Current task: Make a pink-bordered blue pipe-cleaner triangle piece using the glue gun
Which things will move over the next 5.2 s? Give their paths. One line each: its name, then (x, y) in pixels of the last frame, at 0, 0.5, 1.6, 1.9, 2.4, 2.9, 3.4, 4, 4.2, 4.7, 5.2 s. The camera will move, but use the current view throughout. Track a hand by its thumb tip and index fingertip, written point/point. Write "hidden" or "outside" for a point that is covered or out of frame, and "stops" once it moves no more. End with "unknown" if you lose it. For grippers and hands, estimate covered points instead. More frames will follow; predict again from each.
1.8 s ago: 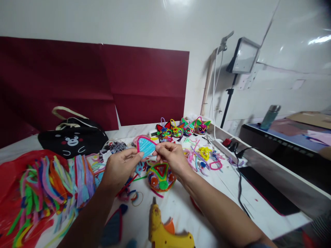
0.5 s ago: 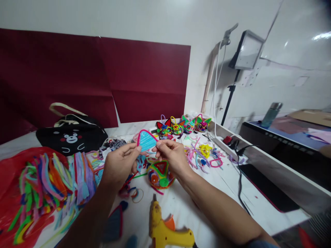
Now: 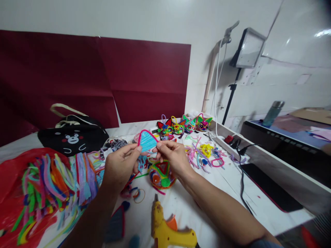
blue pipe-cleaner triangle with pink border: (147, 141) (147, 141) (146, 141) (145, 141) (146, 141) (147, 141) (147, 144) (150, 156) (150, 156) (148, 153) (141, 150)
right hand: (156, 143)/(155, 149) (155, 144)/(154, 150) (155, 143)/(152, 148) (156, 143)/(152, 149) (157, 142)/(153, 149) (156, 143)/(152, 151) (159, 144)/(155, 151) (158, 153)/(157, 159) (158, 152)/(156, 158) (161, 147)/(157, 141) (173, 225)/(167, 215)

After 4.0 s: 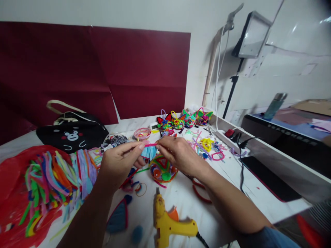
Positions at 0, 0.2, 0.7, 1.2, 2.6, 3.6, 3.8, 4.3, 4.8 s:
blue pipe-cleaner triangle with pink border: (149, 151) (149, 151) (148, 148) (141, 145) (145, 145) (157, 154) (158, 155) (159, 155) (161, 156)
yellow glue gun: (165, 222) (165, 222) (165, 222) (165, 222) (158, 187) (176, 134) (178, 134) (180, 136) (183, 136)
left hand: (144, 147)/(146, 145) (145, 147)/(146, 143) (142, 144)/(143, 142) (135, 139)/(136, 138) (139, 142)/(139, 138) (153, 149)/(154, 145) (154, 151)/(156, 148) (153, 153)/(155, 144) (157, 154)/(154, 151)
right hand: (158, 148)/(157, 153) (158, 147)/(156, 153) (161, 142)/(156, 136) (174, 216)/(169, 208) (166, 203)/(159, 183) (164, 154)/(174, 141) (165, 152)/(176, 141) (166, 150)/(179, 142) (167, 149)/(180, 143)

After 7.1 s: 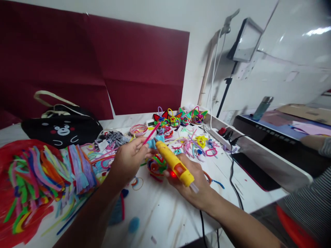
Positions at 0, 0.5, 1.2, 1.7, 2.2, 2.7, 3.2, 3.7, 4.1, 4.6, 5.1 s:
yellow glue gun: (173, 162) (167, 167) (171, 165) (166, 169) (174, 163) (177, 161) (178, 166) (179, 179) (181, 179) (179, 179) (181, 183)
left hand: (150, 146)/(152, 140) (148, 145)/(150, 136) (148, 146)/(149, 134) (148, 145)/(149, 134) (147, 145)/(149, 134) (148, 144)/(149, 134) (147, 143)/(147, 133) (146, 141)/(144, 132) (147, 144)/(144, 134) (150, 144)/(149, 136) (150, 144)/(148, 137)
right hand: (167, 174)/(173, 172) (166, 175)/(170, 175) (168, 171)/(173, 173) (163, 174)/(170, 177) (169, 169)/(175, 173) (172, 167)/(178, 172) (173, 170)/(178, 173) (175, 183)/(180, 182) (175, 184)/(181, 184) (173, 183)/(179, 183) (175, 185)/(181, 185)

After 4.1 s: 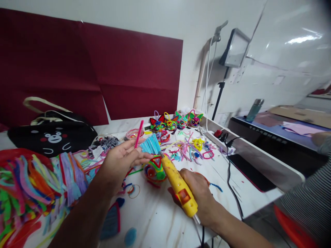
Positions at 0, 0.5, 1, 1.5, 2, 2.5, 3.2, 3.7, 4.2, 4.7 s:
yellow glue gun: (178, 185) (176, 186) (178, 189) (171, 212) (162, 224) stops
left hand: (143, 150)/(141, 140) (146, 150)/(145, 141) (146, 150)/(144, 142) (142, 149)/(143, 142) (144, 149)/(143, 146) (147, 152)/(147, 142) (148, 153)/(146, 143) (148, 152)/(146, 143) (146, 148)/(147, 144) (146, 149)/(144, 147)
right hand: (173, 191)/(179, 190) (171, 190)/(177, 189) (173, 192)/(179, 192) (172, 218)/(174, 207) (172, 242)/(165, 215) (156, 155)/(160, 152) (156, 156)/(166, 157) stops

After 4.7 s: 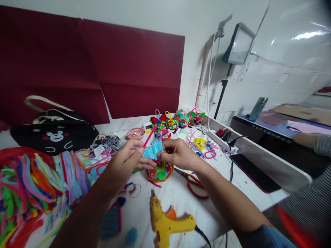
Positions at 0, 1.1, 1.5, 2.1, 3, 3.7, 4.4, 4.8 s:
left hand: (147, 148)/(144, 147) (149, 152)/(143, 152) (149, 153)/(144, 152) (148, 155)/(144, 152) (144, 154)/(142, 155) (143, 153)/(146, 153) (148, 154)/(152, 146) (150, 155)/(154, 145)

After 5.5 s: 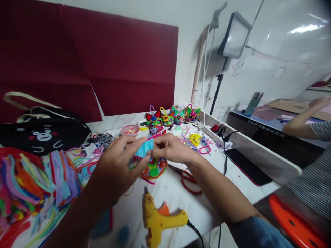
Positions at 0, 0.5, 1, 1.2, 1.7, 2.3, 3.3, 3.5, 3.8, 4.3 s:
blue pipe-cleaner triangle with pink border: (145, 148) (144, 149) (144, 150) (142, 151) (142, 152) (142, 153) (140, 157) stops
left hand: (147, 155)/(146, 140) (150, 162)/(147, 140) (149, 165)/(147, 141) (149, 164)/(147, 140) (147, 161)/(145, 141) (147, 162)/(148, 141) (149, 168)/(146, 143) (150, 170)/(146, 143) stops
right hand: (145, 158)/(155, 157) (145, 158)/(155, 157) (145, 159)/(148, 158) (144, 161)/(151, 159) (145, 163)/(150, 161) (146, 164)/(148, 162) (147, 166)/(151, 165) (147, 167)/(147, 165) (148, 160)/(152, 165) (150, 149)/(153, 164)

